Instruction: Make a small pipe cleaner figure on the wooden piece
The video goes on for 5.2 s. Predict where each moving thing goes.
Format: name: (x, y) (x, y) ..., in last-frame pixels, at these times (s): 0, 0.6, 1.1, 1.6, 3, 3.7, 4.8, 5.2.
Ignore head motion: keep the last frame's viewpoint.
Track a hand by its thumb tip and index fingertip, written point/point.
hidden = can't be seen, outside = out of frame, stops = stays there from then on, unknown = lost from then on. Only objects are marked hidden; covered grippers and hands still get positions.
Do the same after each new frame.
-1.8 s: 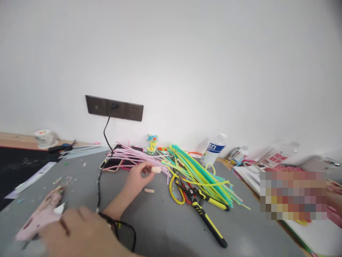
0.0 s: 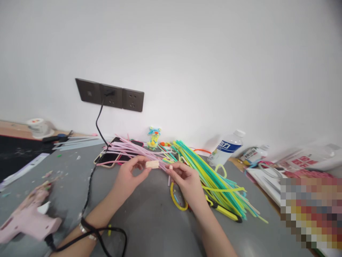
short flat wooden stick: (170, 168) (172, 173) (174, 165) (171, 163) (172, 162) (169, 164) (158, 171) (158, 172)
left hand: (148, 167)/(149, 164) (150, 163)/(151, 163) (151, 166)/(150, 162) (147, 172)/(152, 170) (153, 167)/(151, 162) (153, 169)/(150, 164) (151, 173)/(154, 169) (152, 173)/(154, 170)
right hand: (165, 170)/(168, 172) (174, 165)/(169, 166) (176, 164)/(180, 169) (173, 163)/(170, 161) (177, 164)/(177, 166) (171, 166)/(172, 168) (162, 171)/(164, 175) (162, 172)/(163, 175)

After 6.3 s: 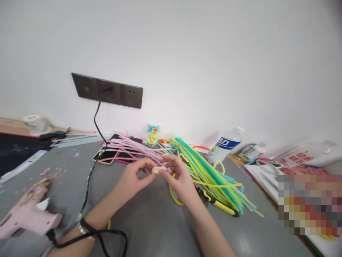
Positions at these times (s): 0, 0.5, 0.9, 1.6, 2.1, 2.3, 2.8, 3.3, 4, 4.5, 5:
right hand: (160, 169)/(163, 160) (159, 170)/(163, 160) (162, 167)/(163, 159) (160, 172)/(158, 166) (160, 171)/(160, 170) (160, 171)/(160, 171) (161, 171)/(160, 167) (162, 173)/(156, 166) (163, 175)/(157, 176) stops

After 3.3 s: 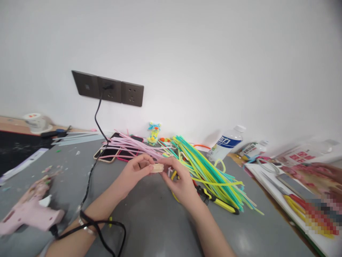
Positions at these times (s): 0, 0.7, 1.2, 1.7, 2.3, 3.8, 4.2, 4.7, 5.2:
left hand: (155, 166)/(153, 166) (156, 168)/(153, 168) (156, 170)/(152, 170) (157, 171)/(153, 170) (155, 174)/(156, 166) (155, 174)/(154, 173) (154, 175)/(153, 175) stops
right hand: (162, 171)/(157, 164) (164, 173)/(157, 173) (162, 175)/(156, 175) (162, 175)/(157, 176) (166, 171)/(165, 172) (164, 174)/(161, 175) (162, 176)/(160, 177) stops

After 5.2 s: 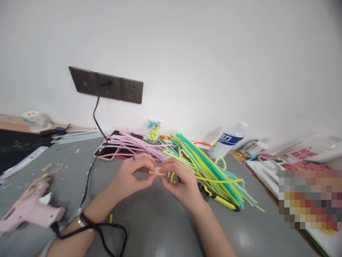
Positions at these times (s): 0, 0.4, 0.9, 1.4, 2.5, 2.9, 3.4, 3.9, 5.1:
small stacked wooden block: (157, 171) (158, 171) (158, 170) (157, 171) (158, 172) (158, 171) (158, 168) (161, 161) (157, 160)
left hand: (152, 174)/(154, 175) (152, 174)/(153, 175) (151, 173)/(153, 174) (153, 173)/(153, 174) (152, 175)/(153, 176) (153, 174)/(153, 176) (154, 172)/(153, 168) (158, 175)/(153, 162) (157, 162)/(158, 159)
right hand: (163, 175)/(160, 175) (163, 174)/(159, 175) (162, 173)/(161, 162) (162, 174)/(160, 174) (163, 176)/(162, 178) (163, 176)/(163, 176) (162, 170)/(163, 164) (166, 160)/(167, 155) (159, 165)/(164, 154)

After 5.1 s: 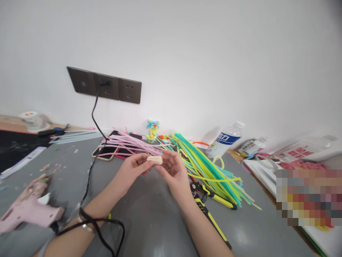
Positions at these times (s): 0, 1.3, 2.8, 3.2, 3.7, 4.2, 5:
small stacked wooden block: (155, 160) (158, 167) (161, 169) (159, 170) (155, 168) (155, 174) (154, 187)
left hand: (155, 162)/(156, 159) (155, 168)/(157, 167) (157, 174)/(156, 166) (157, 170)/(154, 164) (157, 171)/(151, 163) (156, 174)/(150, 164) (157, 184)/(146, 182)
right hand: (157, 165)/(163, 154) (159, 167)/(158, 164) (164, 162)/(162, 151) (161, 165)/(161, 153) (158, 165)/(159, 155) (165, 157)/(163, 155) (165, 159)/(164, 162)

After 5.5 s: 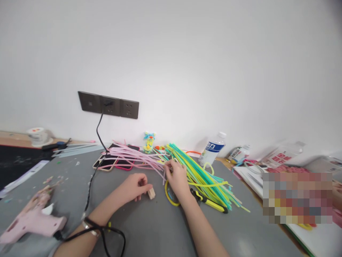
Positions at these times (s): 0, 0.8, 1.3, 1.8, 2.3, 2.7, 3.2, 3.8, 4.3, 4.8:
pale pink pipe cleaner: hidden (146, 177) (138, 170) (151, 164) (171, 163) (171, 163) (175, 160) (172, 162) (169, 164) (183, 175)
left hand: (154, 185)/(145, 188) (147, 166)/(149, 165) (136, 159)/(138, 156) (142, 167)/(145, 155) (149, 171)/(151, 172) (148, 169)/(148, 169) (152, 172)/(152, 174) (149, 167)/(149, 169) (148, 165)/(149, 171) (152, 168)/(151, 174)
right hand: (165, 165)/(164, 169) (178, 156)/(175, 156) (176, 159)/(179, 153) (150, 177)/(150, 181) (157, 168)/(156, 170) (157, 169)/(155, 171) (160, 166)/(160, 167) (159, 167)/(159, 167) (154, 170)/(155, 173) (156, 170)/(155, 174)

